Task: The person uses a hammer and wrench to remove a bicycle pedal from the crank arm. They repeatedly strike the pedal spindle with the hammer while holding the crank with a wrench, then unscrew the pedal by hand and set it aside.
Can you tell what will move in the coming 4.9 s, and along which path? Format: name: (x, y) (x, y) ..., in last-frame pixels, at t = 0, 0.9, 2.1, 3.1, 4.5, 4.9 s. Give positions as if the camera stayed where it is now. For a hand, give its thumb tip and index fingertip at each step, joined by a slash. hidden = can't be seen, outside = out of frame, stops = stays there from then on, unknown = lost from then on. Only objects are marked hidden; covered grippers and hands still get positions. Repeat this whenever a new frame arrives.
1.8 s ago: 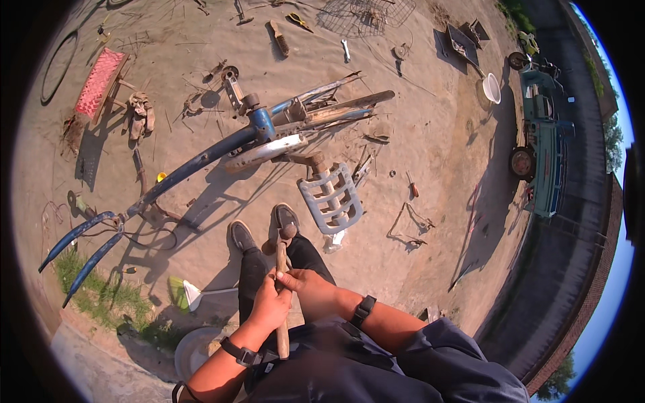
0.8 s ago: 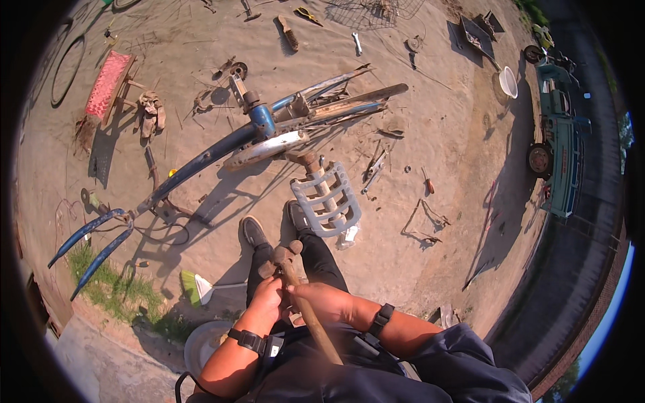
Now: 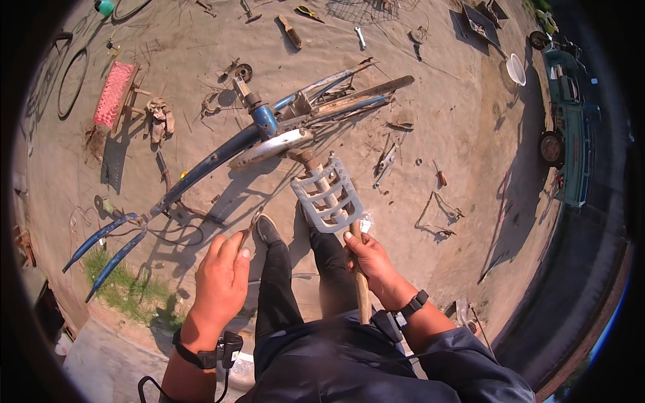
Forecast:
wooden-handled ball-peen hammer: (359, 257) (343, 184) (347, 184) (344, 183) (115, 216) (173, 250)
long rusty wrench: (250, 228) (257, 187) (218, 203) (249, 195) (239, 201) (265, 179)
gray bicycle pedal: (326, 194) (301, 203) (307, 201) (304, 203) hidden hidden
rusty crank arm: (298, 155) (274, 161) (278, 161) (275, 164) hidden hidden
left hand: (245, 251)/(243, 236) (234, 212)/(235, 197) (204, 213)/(198, 198) (215, 215)/(215, 198) (181, 303)/(171, 286) (212, 312)/(198, 307)
right hand: (345, 234)/(347, 240) (308, 218)/(321, 200) (316, 214)/(325, 194) (317, 215)/(323, 199) (272, 193)/(271, 166) (293, 164)/(303, 159)

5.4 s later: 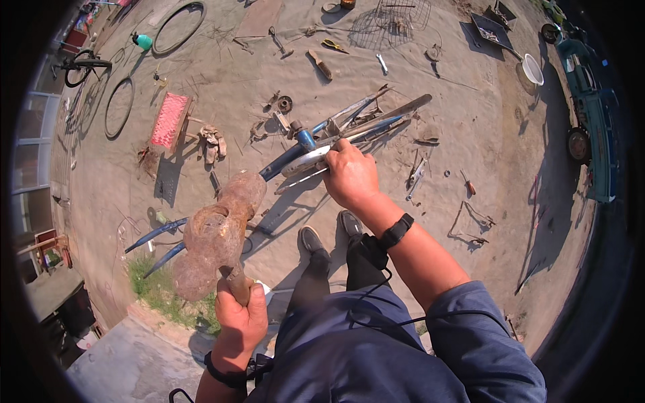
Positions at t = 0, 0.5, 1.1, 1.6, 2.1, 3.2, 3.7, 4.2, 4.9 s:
wooden-handled ball-peen hammer: (226, 252) (237, 244) (246, 218) (244, 220) (235, 238) (269, 215) (242, 232) (246, 229) (266, 252)
long rusty wrench: (303, 179) (299, 178) (305, 173) (312, 169) (316, 169) (317, 171) (314, 173) (314, 173) (313, 178)
left hand: (257, 282)/(247, 281) (262, 278)/(251, 278) (260, 265)/(251, 270) (266, 261)/(258, 260) (266, 267)/(256, 268) (278, 250)/(271, 252) (271, 256)/(266, 261) (266, 256)/(262, 262) (269, 258)/(255, 246)
right hand: (327, 169)/(331, 164) (322, 172)/(326, 167) (330, 166)/(334, 161) (337, 163)/(341, 161) (339, 163)/(342, 160) (337, 164)/(342, 161) (339, 166)/(342, 161) (342, 172)/(345, 133) (345, 188)/(358, 156)

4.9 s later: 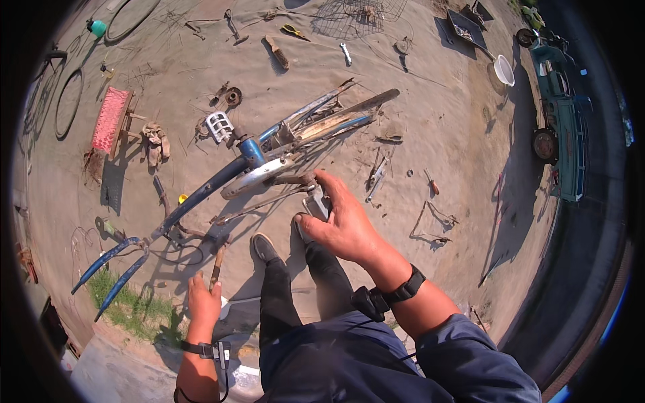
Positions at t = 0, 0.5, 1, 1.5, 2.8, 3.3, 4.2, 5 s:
wooden-handled ball-peen hammer: (217, 268) (193, 189) stops
long rusty wrench: (259, 206) (279, 221) (274, 233) (270, 243) (271, 242) (283, 234) (266, 234) (197, 268)
gray bicycle pedal: (317, 204) (319, 218) (311, 232) (304, 237) (309, 234) (314, 231) (310, 209) (231, 253)
gray bicycle pedal: (219, 126) (218, 120) (221, 109) (256, 98) stops
rusty crank arm: (290, 180) (291, 186) (286, 194) (282, 197) (285, 198) (286, 196) (289, 182) (236, 218)
left hand: (218, 286)/(202, 273) (269, 236)/(252, 236) (269, 241)/(256, 239) (263, 245)/(251, 244) (265, 237)/(252, 239) (289, 211)/(277, 218) (270, 238)/(265, 243) (185, 285)/(185, 275)
right hand: (301, 219)/(317, 173) (304, 231)/(314, 182) (301, 247)/(298, 190) (302, 251)/(288, 191) (306, 250)/(291, 191) (308, 248)/(293, 189) (298, 223)/(302, 181) (222, 281)/(241, 247)

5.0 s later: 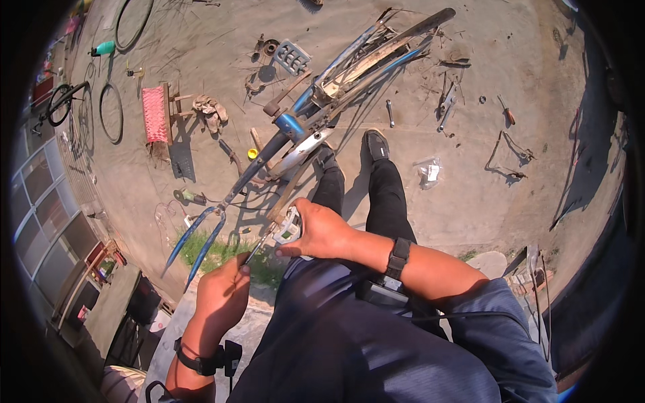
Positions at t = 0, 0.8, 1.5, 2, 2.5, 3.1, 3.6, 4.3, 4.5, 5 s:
long rusty wrench: (256, 250) (255, 249) (299, 214) (315, 213) (264, 249) (276, 237) (290, 224) (347, 183) (334, 192) (266, 244)
gray bicycle pedal: (287, 226) (286, 229) (314, 225) (319, 222) (314, 217) (319, 218) (320, 228) (318, 226) (321, 219) (315, 214)
rusty crank arm: (288, 191) (287, 196) (307, 187) (309, 182) (304, 182) stops
left hand: (246, 268)/(247, 257) (253, 260)/(248, 256) (308, 192)/(303, 198) (321, 213)/(321, 207) (260, 272)/(260, 254) (265, 254)/(269, 240) (293, 224)/(288, 220) (372, 149)/(378, 157) (342, 197)/(345, 196) (257, 266)/(261, 250)
right hand: (281, 254)/(297, 216) (282, 249)/(295, 218) (302, 251)/(318, 211) (307, 248)/(324, 205) (303, 240)/(323, 205) (309, 228)/(324, 209) (305, 232)/(322, 219) (307, 236)/(311, 209) (311, 229)/(316, 207) (313, 224)/(303, 207)

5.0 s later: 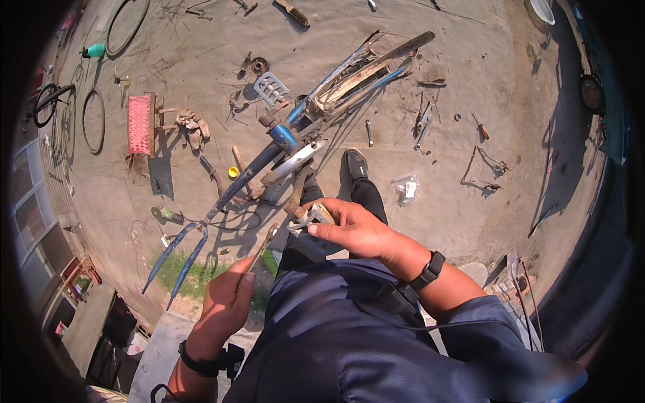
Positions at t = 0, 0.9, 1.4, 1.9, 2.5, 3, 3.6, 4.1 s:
long rusty wrench: (259, 254) (271, 243) (274, 252) (276, 259) (261, 248) (261, 250) (257, 253) (254, 255)
gray bicycle pedal: (310, 221) (311, 224) (311, 237) (318, 231) (303, 225) (298, 227) (297, 225) (291, 234)
rusty crank arm: (297, 189) (298, 188) (293, 196) (297, 192) (291, 192) (290, 194) (289, 192) (283, 199)
left hand: (251, 277)/(254, 261) (270, 249)/(266, 243) (314, 174)/(318, 183) (279, 260)/(277, 257) (247, 279)/(247, 259) (247, 275)/(250, 255) (273, 274)/(284, 254) (242, 279)/(239, 265)
right hand: (309, 230)/(297, 215) (307, 226)/(311, 225) (306, 230)/(295, 228) (316, 227)/(299, 213) (300, 247)/(301, 201) (289, 254)/(308, 200) (290, 249)/(302, 203) (284, 254)/(295, 210)

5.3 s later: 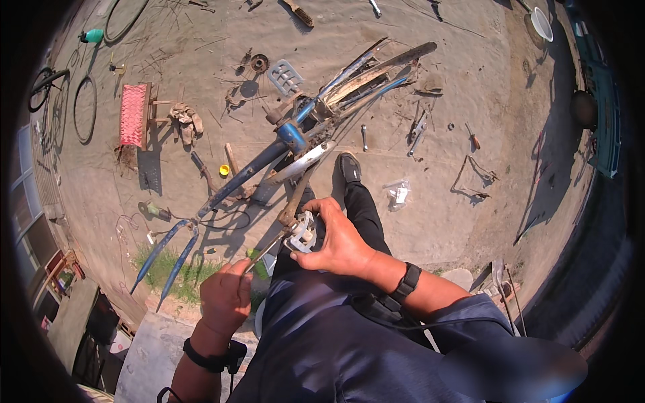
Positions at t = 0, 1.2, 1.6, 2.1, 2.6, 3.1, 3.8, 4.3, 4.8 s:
long rusty wrench: (262, 254) (334, 195) (337, 192) (347, 181) (312, 211) (297, 250) (264, 244) (316, 200) (347, 191)
gray bicycle pedal: (303, 233) (333, 242) (335, 240) (322, 242) (321, 232) (320, 224) (321, 239) stops
rusty crank arm: (295, 197) (309, 191) (307, 192) (307, 191) (307, 181) (303, 188) (301, 193) stops
left hand: (249, 276)/(246, 263) (359, 173)/(365, 168) (364, 175)/(370, 169) (321, 188)/(339, 185) (340, 227)/(310, 203) (330, 249)/(307, 237) (223, 264)/(228, 255) (310, 182)/(321, 185) (356, 167)/(375, 182)
right hand: (295, 256)/(306, 208) (322, 209)/(300, 209) (320, 203)/(306, 217) (308, 221)/(314, 210) (300, 231)/(307, 211) (303, 237)/(302, 226) (306, 231)/(308, 229) (323, 207)/(305, 221) (326, 215)/(316, 204)

